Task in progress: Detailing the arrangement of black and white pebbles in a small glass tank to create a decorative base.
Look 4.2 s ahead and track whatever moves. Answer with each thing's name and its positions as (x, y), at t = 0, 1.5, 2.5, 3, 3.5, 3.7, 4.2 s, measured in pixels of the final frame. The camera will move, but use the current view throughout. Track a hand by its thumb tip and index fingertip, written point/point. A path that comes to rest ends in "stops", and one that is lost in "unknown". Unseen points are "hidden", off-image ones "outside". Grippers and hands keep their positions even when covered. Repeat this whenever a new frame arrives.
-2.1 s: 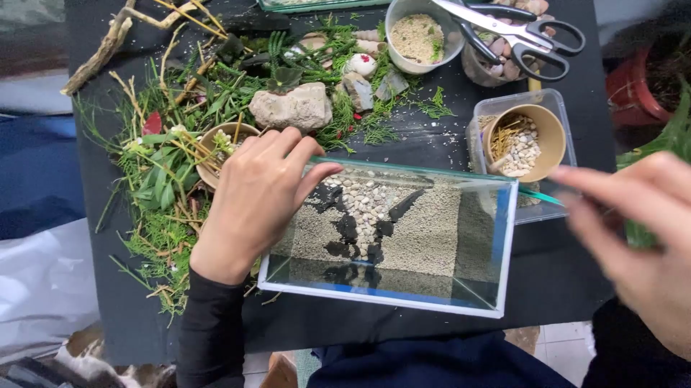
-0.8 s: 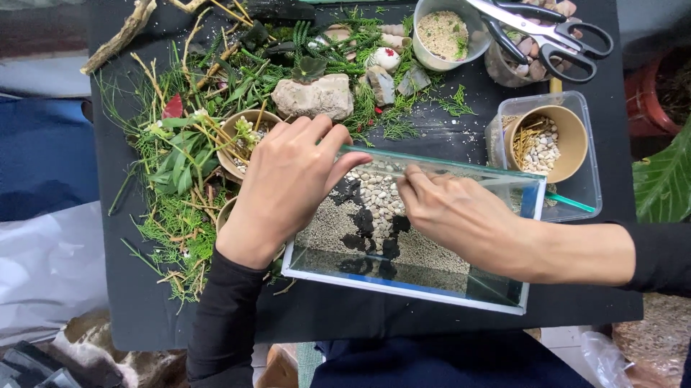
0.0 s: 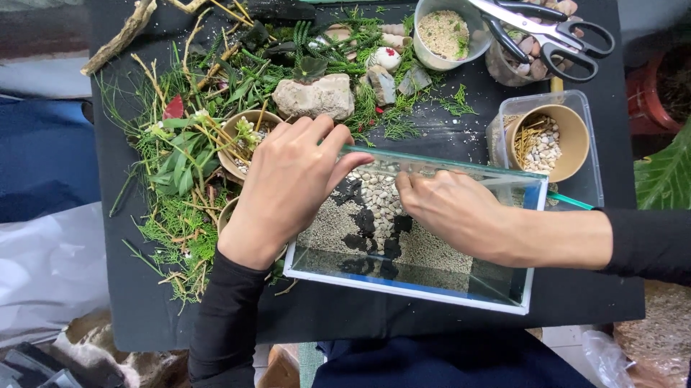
metal tweezers: hidden (593, 169) (590, 157) (470, 194) hidden hidden hidden
right hand: (435, 188)/(401, 164) (578, 170)/(587, 160) (580, 156)/(588, 145) (491, 214)/(482, 196) (420, 196)/(408, 193) (411, 194)/(406, 189) (420, 186)/(406, 179)

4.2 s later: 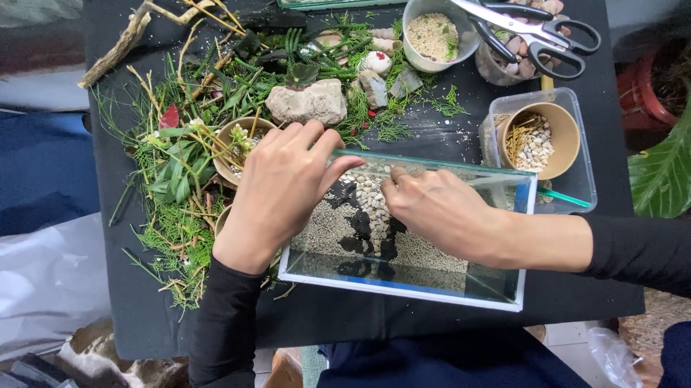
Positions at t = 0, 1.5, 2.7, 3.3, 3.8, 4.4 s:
metal tweezers: hidden hidden (576, 146) (543, 178) hidden hidden
right hand: (414, 188)/(401, 181) (446, 195)/(417, 199) (571, 151)/(575, 141) (576, 190)/(564, 166) (412, 190)/(410, 196) (420, 192)/(406, 185)

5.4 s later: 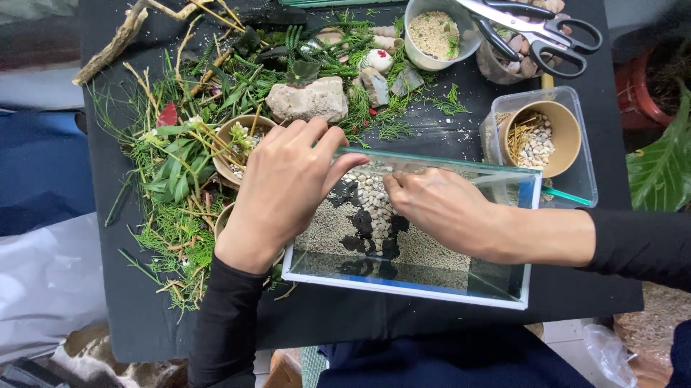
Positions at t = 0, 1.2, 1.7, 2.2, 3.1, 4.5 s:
metal tweezers: hidden (582, 166) (578, 159) (573, 154) hidden hidden
right hand: (422, 187)/(388, 167) (566, 164)/(571, 154) (571, 162)/(574, 147) (567, 155)/(570, 147) (426, 191)/(415, 190) (434, 189)/(410, 167)

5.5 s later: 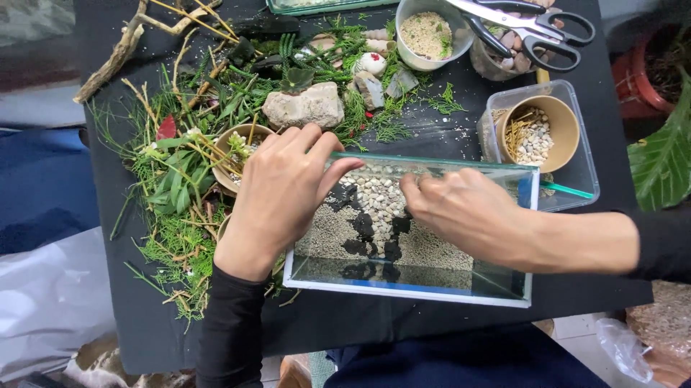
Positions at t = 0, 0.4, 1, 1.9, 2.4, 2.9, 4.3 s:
metal tweezers: hidden (602, 117) (585, 151) (577, 140) (574, 139) (510, 172) hidden
right hand: (433, 196)/(407, 171) (620, 140)/(622, 120) (584, 157)/(589, 151) (583, 149)/(586, 137) (583, 148)/(587, 139) (531, 187)/(523, 169) (424, 191)/(414, 183)

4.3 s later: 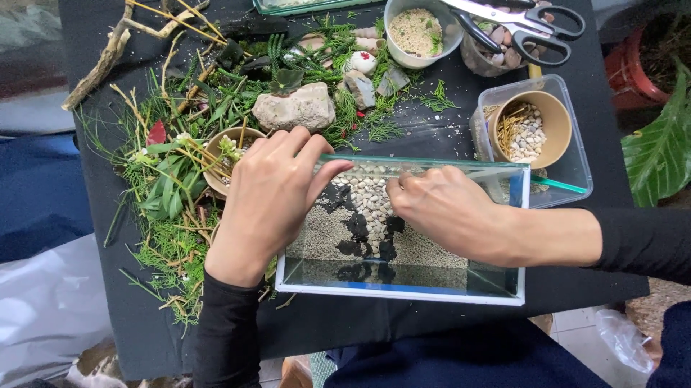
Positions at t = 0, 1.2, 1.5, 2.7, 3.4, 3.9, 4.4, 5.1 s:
metal tweezers: hidden hidden hidden hidden (589, 146) (577, 133) (563, 126) (544, 166)
right hand: (417, 191)/(406, 183) (417, 191)/(399, 180) (416, 190)/(402, 184) (429, 185)/(397, 179) (606, 161)/(613, 150) (575, 139)/(577, 126) (567, 134)/(568, 120) (569, 169)/(567, 151)

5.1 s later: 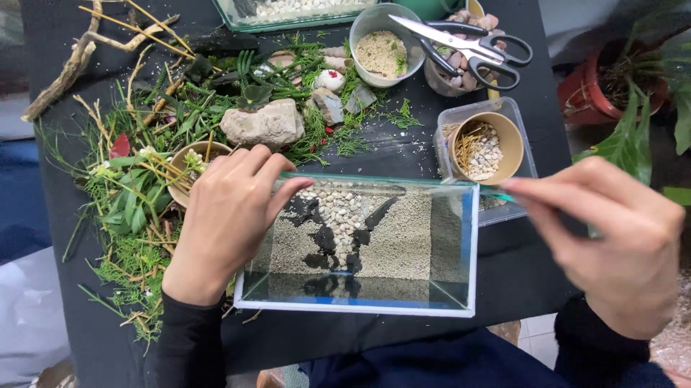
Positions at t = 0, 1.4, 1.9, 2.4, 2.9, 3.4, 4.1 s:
metal tweezers: (488, 188) hidden hidden (535, 150) (515, 164) (509, 163) (507, 165)
right hand: (510, 190)/(507, 174) (389, 210)/(391, 217) (409, 216)/(395, 227) (543, 163)/(542, 144) (513, 168)/(516, 160) stops

